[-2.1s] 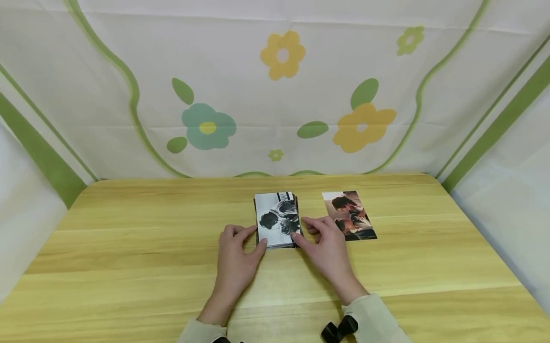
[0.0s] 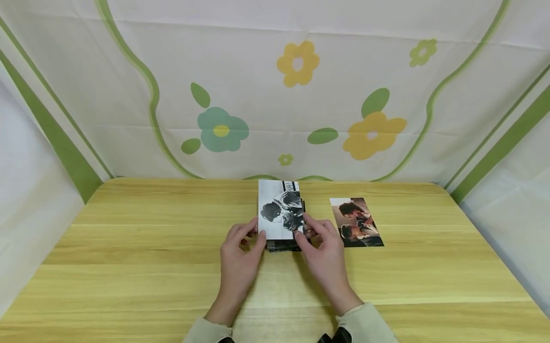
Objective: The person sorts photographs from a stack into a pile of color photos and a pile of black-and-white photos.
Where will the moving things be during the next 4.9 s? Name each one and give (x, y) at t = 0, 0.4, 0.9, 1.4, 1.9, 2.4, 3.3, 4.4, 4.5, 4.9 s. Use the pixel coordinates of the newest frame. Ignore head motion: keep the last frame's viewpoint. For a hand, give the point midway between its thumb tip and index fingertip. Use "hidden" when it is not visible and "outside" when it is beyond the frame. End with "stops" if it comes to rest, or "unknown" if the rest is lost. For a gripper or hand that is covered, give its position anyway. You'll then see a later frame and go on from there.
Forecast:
bright black-and-white photo of two people: (280, 210) (252, 214) (208, 217) (210, 224) stops
left hand: (261, 228) (229, 230) (183, 232) (186, 238) (185, 238) (185, 236) (215, 231) (260, 244) stops
right hand: (300, 224) (270, 226) (225, 230) (227, 238) (226, 239) (225, 238) (300, 223) (309, 231) (309, 231) (304, 232)

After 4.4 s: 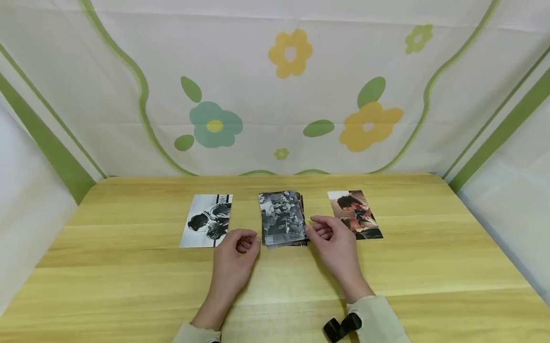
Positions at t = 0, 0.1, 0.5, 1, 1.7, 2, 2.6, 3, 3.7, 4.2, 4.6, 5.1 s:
black-and-white crowd photo: (282, 217) (282, 217) (282, 217) (282, 218) (281, 218) (280, 218) (280, 214) (279, 208) (272, 209) (227, 212) (201, 214) (206, 219)
left hand: (258, 241) (258, 241) (260, 241) (265, 239) (265, 238) (265, 238) (263, 234) (260, 229) (251, 230) (202, 229) (172, 230) (179, 233)
right hand: (308, 226) (307, 226) (303, 227) (301, 230) (301, 229) (301, 230) (299, 228) (300, 224) (292, 225) (246, 230) (219, 230) (221, 235)

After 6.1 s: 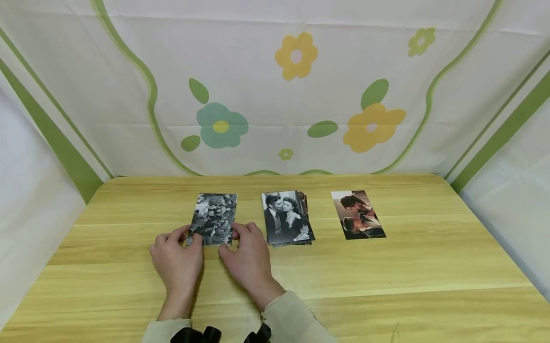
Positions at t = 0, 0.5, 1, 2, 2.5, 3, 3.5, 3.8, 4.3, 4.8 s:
left hand: (190, 234) (190, 233) (190, 227) (258, 233) (265, 236) stops
right hand: (226, 237) (224, 236) (223, 229) (314, 219) (309, 223) (304, 227) stops

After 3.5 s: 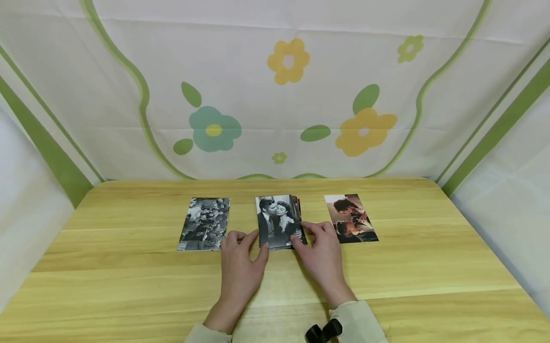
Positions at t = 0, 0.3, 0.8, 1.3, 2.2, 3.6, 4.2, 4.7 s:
black-and-white photo of a man in a suit kissing a woman: (278, 220) (279, 220) (278, 221) (279, 216) (274, 209) (252, 213) (201, 216) (203, 225)
left hand: (261, 240) (261, 241) (261, 241) (261, 237) (253, 230) (227, 231) (171, 227) (178, 238)
right hand: (297, 231) (296, 232) (295, 232) (295, 228) (292, 223) (270, 229) (218, 233) (218, 242)

